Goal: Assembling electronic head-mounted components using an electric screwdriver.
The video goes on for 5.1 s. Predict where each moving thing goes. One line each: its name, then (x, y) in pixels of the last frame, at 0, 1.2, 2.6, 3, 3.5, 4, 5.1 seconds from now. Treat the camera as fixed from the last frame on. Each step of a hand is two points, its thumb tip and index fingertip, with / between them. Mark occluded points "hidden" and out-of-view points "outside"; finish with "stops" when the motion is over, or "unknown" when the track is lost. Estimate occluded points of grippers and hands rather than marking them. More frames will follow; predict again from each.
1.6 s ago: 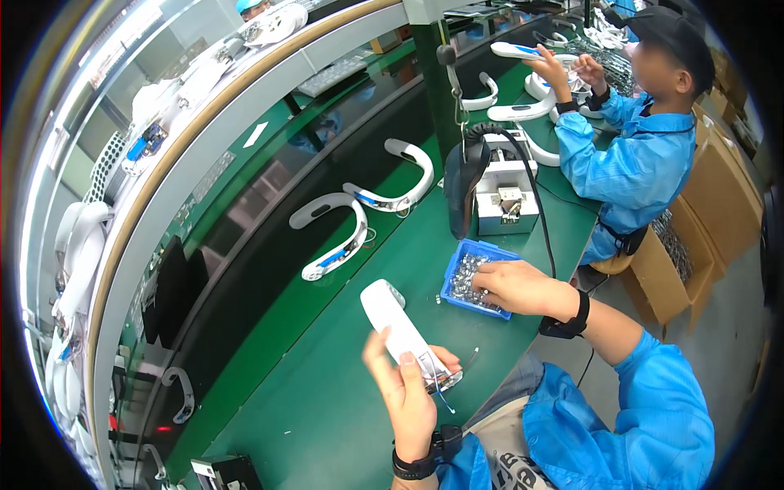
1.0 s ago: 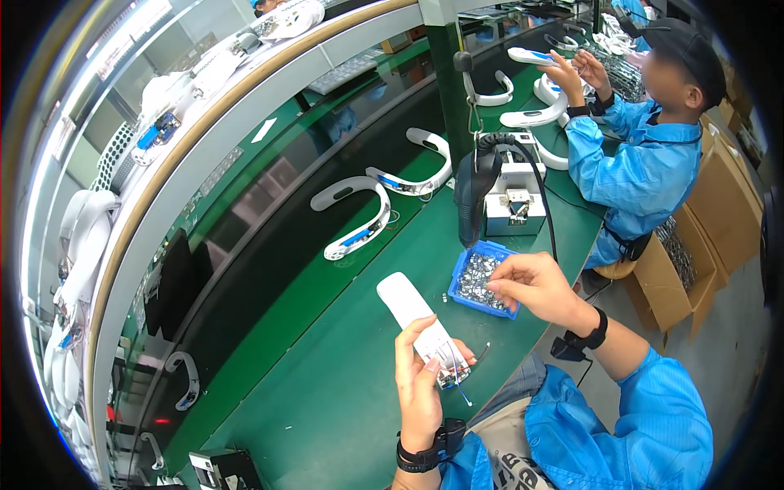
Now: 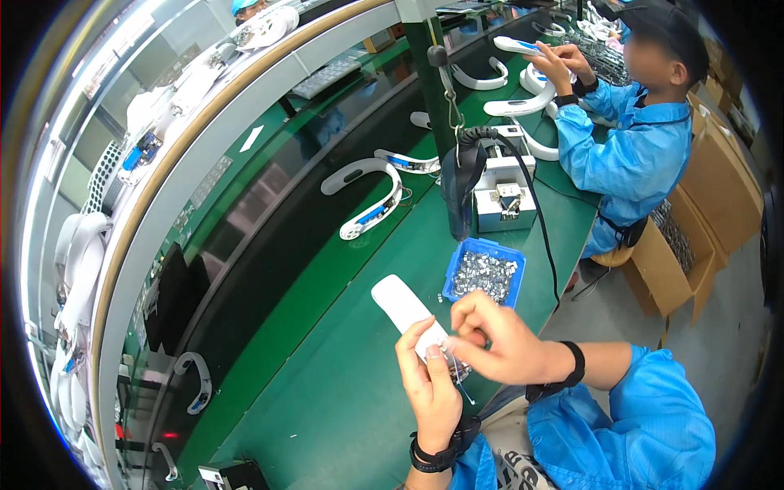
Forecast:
white curved plastic headset housing: (408, 314) (373, 349) (359, 338) (358, 341) (370, 365) (374, 358) (361, 347)
black electric screwdriver: (458, 184) (497, 170) (451, 386) (448, 396) (531, 193) (508, 174) (452, 403)
left hand: (431, 346)/(425, 320) (390, 388)/(385, 365) (400, 393)/(392, 371) (402, 393)/(391, 372) (388, 397)/(387, 377) (392, 393)/(390, 372) (404, 395)/(396, 374)
right hand: (454, 342)/(458, 326) (524, 162)/(479, 181) (373, 438)/(361, 418) (372, 445)/(363, 429) (585, 185)/(497, 179) (534, 165)/(487, 178) (451, 470)/(366, 431)

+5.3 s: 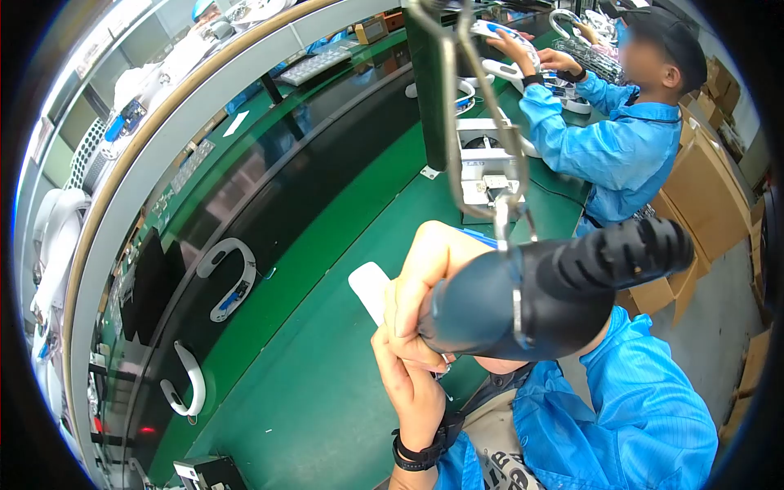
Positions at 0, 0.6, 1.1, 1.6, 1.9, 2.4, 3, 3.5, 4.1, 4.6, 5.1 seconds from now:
white curved plastic headset housing: (370, 289) (371, 285) (361, 279) (384, 306) (381, 303) (384, 301) (394, 298) (394, 296) (379, 301) (358, 333) (335, 380)
black electric screwdriver: (514, 303) (521, 274) (464, 314) (632, 208) (560, 167) (534, 129) (580, 143) (347, 352) (405, 404) outside (490, 318)
left hand: (410, 340)/(399, 315) (411, 341)/(404, 320) (411, 346)/(404, 320) (405, 342)/(390, 314) (423, 340)/(393, 312) (426, 344)/(397, 319) (441, 341)/(417, 311) (437, 344)/(416, 310) (429, 376)/(403, 322) (382, 385)/(351, 339) (357, 424)/(364, 392)
right hand: (432, 344)/(415, 355) (575, 344)/(486, 370) (544, 315)/(379, 317) (643, 209)/(494, 225) (588, 179)/(508, 178) (551, 137)/(499, 140) (633, 157)/(548, 166) (641, 271)/(497, 290) (481, 362)/(412, 371) (587, 424)/(370, 367) (472, 335)/(477, 290)

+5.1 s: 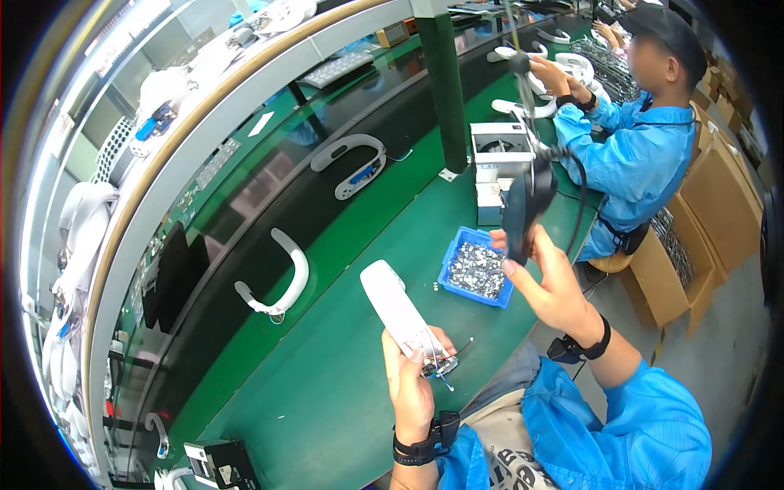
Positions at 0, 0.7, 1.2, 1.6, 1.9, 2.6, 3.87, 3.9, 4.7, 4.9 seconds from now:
white curved plastic headset housing: (394, 309) (375, 327) (363, 337) (353, 342) (364, 339) (348, 348) (260, 270) (256, 254) (213, 305) (213, 305)
white curved plastic headset housing: (379, 152) (379, 152) (379, 152) (379, 152) (379, 152) (379, 152) (379, 152) (379, 152) (449, 93) (444, 102)
black electric screwdriver: (524, 208) (406, 219) stops
left hand: (415, 346)/(418, 322) (398, 356)/(407, 327) (382, 362)/(404, 330) (368, 369)/(394, 331) (394, 408)/(396, 344) (396, 387)/(395, 358) (272, 304)/(266, 275) (278, 295)/(274, 265) (405, 134)/(408, 121) (385, 137)/(382, 139)
right hand: (507, 265)/(509, 230) (460, 371)/(456, 368) (440, 382)/(432, 374) (426, 379)/(418, 373) (426, 384)/(418, 379) (401, 390)/(385, 352) (404, 394)/(398, 387) (404, 395)/(398, 388) (424, 409)/(408, 405) (422, 412)/(403, 409)

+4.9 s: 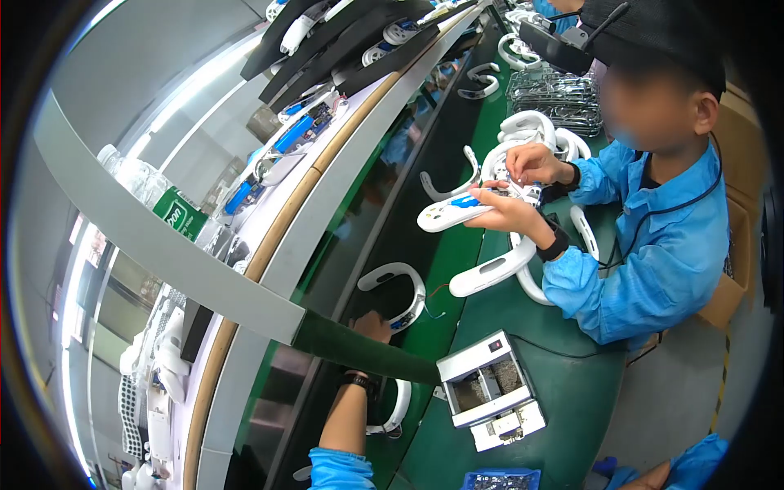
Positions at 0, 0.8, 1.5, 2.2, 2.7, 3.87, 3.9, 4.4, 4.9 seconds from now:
white curved plastic headset housing: (416, 284) outside hidden outside outside hidden hidden hidden hidden
left hand: (382, 324)/(380, 325) (269, 382)/(288, 372) outside outside outside outside outside outside outside

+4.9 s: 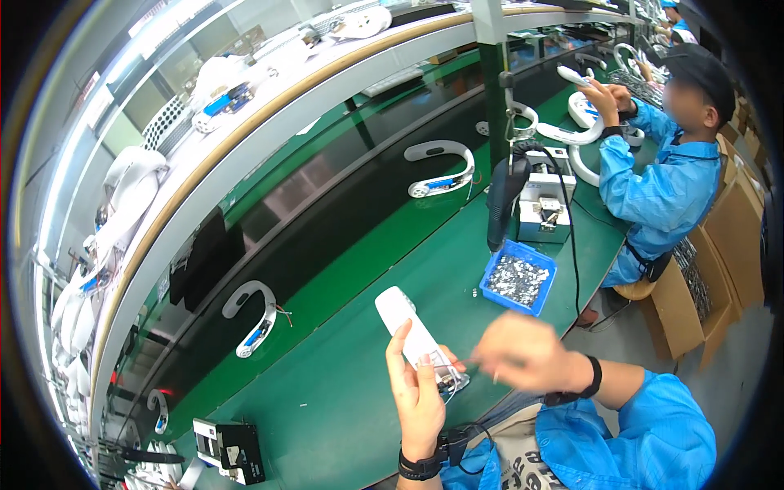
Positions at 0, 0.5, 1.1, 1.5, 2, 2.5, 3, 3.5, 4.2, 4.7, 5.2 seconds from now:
white curved plastic headset housing: (405, 325) (394, 323) (423, 284) (427, 282) (432, 273) (449, 325) (464, 346) (446, 292) (450, 277) (447, 276) (442, 272)
black electric screwdriver: (505, 196) (499, 170) (578, 151) (567, 154) (591, 186) (510, 225) (466, 271) (594, 184) (557, 164) (603, 210) (555, 232)
left hand: (426, 355)/(408, 322) (411, 362)/(391, 332) (429, 330)/(412, 300) (439, 323)/(423, 293) (448, 316)/(438, 286) (445, 316)/(451, 308) (445, 325)/(440, 301) (458, 316)/(447, 283) (468, 314)/(452, 294) (473, 310)/(455, 288) (472, 316)/(459, 292)
right hand: (488, 364)/(483, 356) (476, 207)/(471, 163) (588, 158)/(543, 164) (577, 156)/(539, 170) (609, 209)/(463, 255) (546, 219)/(429, 273) (495, 298)/(414, 301) (640, 190)/(549, 199) (578, 158)/(538, 174) (659, 220)/(551, 224) (606, 242)/(491, 257)

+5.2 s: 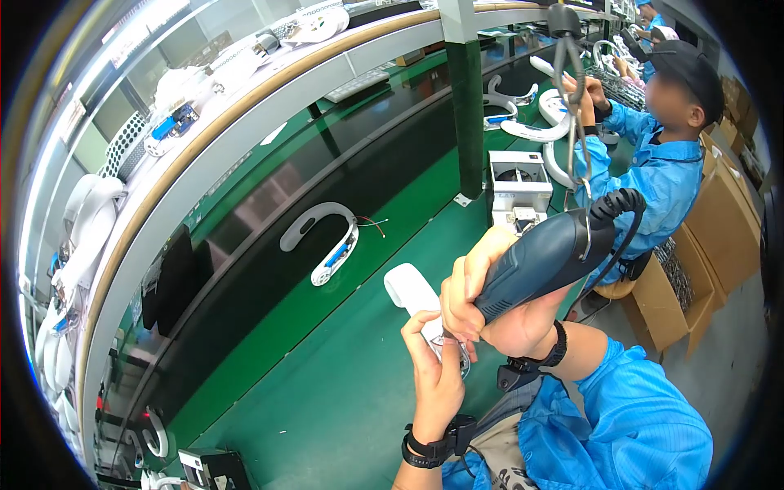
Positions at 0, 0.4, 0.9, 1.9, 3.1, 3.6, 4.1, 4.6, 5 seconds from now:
white curved plastic headset housing: (416, 294) (397, 305) (370, 332) (309, 260) stops
white curved plastic headset housing: (352, 225) (352, 225) (352, 225) (371, 186) (324, 382) (330, 381) (339, 376) stops
black electric screwdriver: (539, 263) (423, 327) (535, 404) (574, 189) (446, 263) stops
left hand: (450, 336)/(435, 312) (448, 336)/(414, 306) (378, 325)/(410, 331) (398, 184)/(392, 189) (364, 405)/(356, 396) (376, 410)/(360, 380) (379, 402)/(369, 373) (367, 406)/(366, 367) (357, 407)/(366, 375)
right hand: (596, 276)/(469, 289) (544, 279)/(431, 294) (607, 209)/(551, 219) (567, 270)/(531, 264) (481, 312)/(479, 307) (482, 297)/(480, 291) (489, 296)/(492, 292) (390, 398)/(386, 393) (393, 403)/(372, 398)

